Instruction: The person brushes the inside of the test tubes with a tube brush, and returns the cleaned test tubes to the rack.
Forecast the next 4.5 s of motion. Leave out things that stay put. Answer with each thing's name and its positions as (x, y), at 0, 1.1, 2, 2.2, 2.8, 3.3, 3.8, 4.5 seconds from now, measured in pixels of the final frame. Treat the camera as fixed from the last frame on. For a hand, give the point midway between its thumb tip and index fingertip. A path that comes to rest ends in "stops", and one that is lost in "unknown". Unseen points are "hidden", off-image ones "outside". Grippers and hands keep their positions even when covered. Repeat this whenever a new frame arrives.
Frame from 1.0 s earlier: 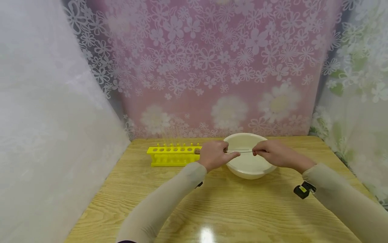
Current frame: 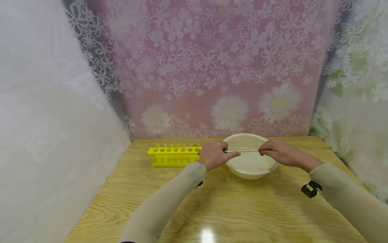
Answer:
wire test tube brush: (232, 152) (256, 147) (231, 151) (225, 152) (231, 152) (260, 145) (276, 141) (275, 143)
clear glass test tube: (220, 152) (211, 151) (216, 151) (217, 152) (220, 152) (207, 150) stops
left hand: (235, 155) (224, 153) (232, 155) (233, 154) (232, 154) (220, 152) (216, 153) (219, 154)
right hand: (263, 153) (290, 145) (263, 151) (256, 152) (266, 151) (295, 141) (313, 138) (312, 138)

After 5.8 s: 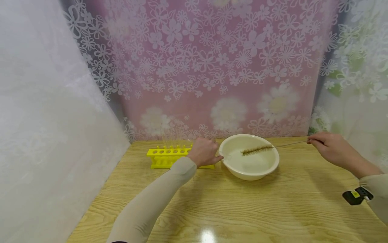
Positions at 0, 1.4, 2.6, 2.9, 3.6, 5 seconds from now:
clear glass test tube: (206, 151) (205, 149) (198, 128) (198, 125) (199, 132) (201, 143)
left hand: (222, 154) (220, 150) (207, 125) (206, 123) (209, 129) (210, 144)
right hand: (310, 140) (307, 140) (308, 141) (307, 141) (307, 140) (303, 143)

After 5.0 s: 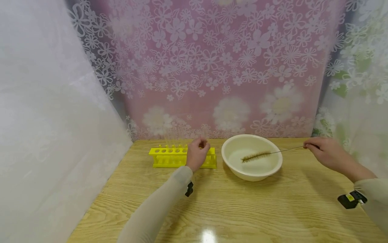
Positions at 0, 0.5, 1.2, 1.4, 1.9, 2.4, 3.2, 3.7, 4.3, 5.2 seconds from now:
wire test tube brush: (273, 153) (270, 155) (268, 159) (268, 159) (268, 158) (270, 156) (271, 152) (272, 152) (274, 151) (274, 150)
clear glass test tube: (180, 143) (180, 143) (180, 143) (180, 143) (180, 143) (180, 143) (180, 142) (181, 139) (180, 135) (184, 130)
left hand: (213, 144) (213, 144) (203, 147) (199, 146) (190, 143) (188, 142) (188, 140) (188, 138) (188, 135) (191, 128)
right hand: (307, 144) (300, 147) (297, 151) (297, 151) (298, 150) (300, 147) (302, 142) (305, 143) stops

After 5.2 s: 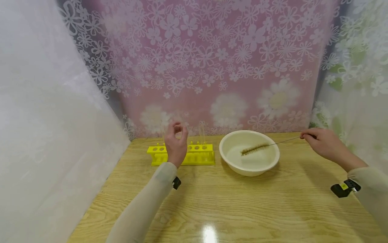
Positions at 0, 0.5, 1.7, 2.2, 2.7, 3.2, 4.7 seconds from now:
wire test tube brush: (272, 144) (271, 145) (274, 141) (273, 138) (272, 139) (271, 141) (251, 146)
clear glass test tube: (181, 128) (199, 134) (213, 149) (213, 149) (213, 150) (213, 150) (220, 152)
left hand: (189, 125) (207, 127) (228, 149) (229, 149) (228, 149) (228, 149) (236, 151)
right hand: (303, 134) (303, 134) (307, 133) (308, 131) (307, 133) (306, 135) (284, 140)

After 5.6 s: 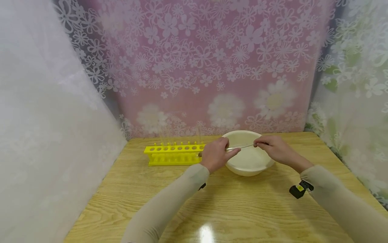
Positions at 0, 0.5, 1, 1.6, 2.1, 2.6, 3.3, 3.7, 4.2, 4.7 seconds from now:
right hand: (258, 144) (254, 144) (261, 148) (264, 149) (264, 147) (261, 144) (264, 151) (265, 148) (264, 145) (262, 148)

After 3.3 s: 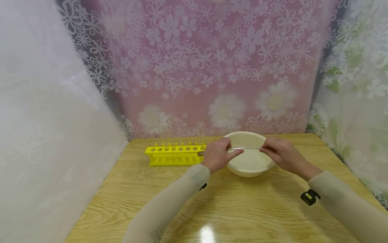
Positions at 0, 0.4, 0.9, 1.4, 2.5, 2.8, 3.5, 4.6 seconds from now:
right hand: (265, 152) (266, 149) (265, 146) (263, 149) (268, 148) (265, 146) (264, 153) (273, 153)

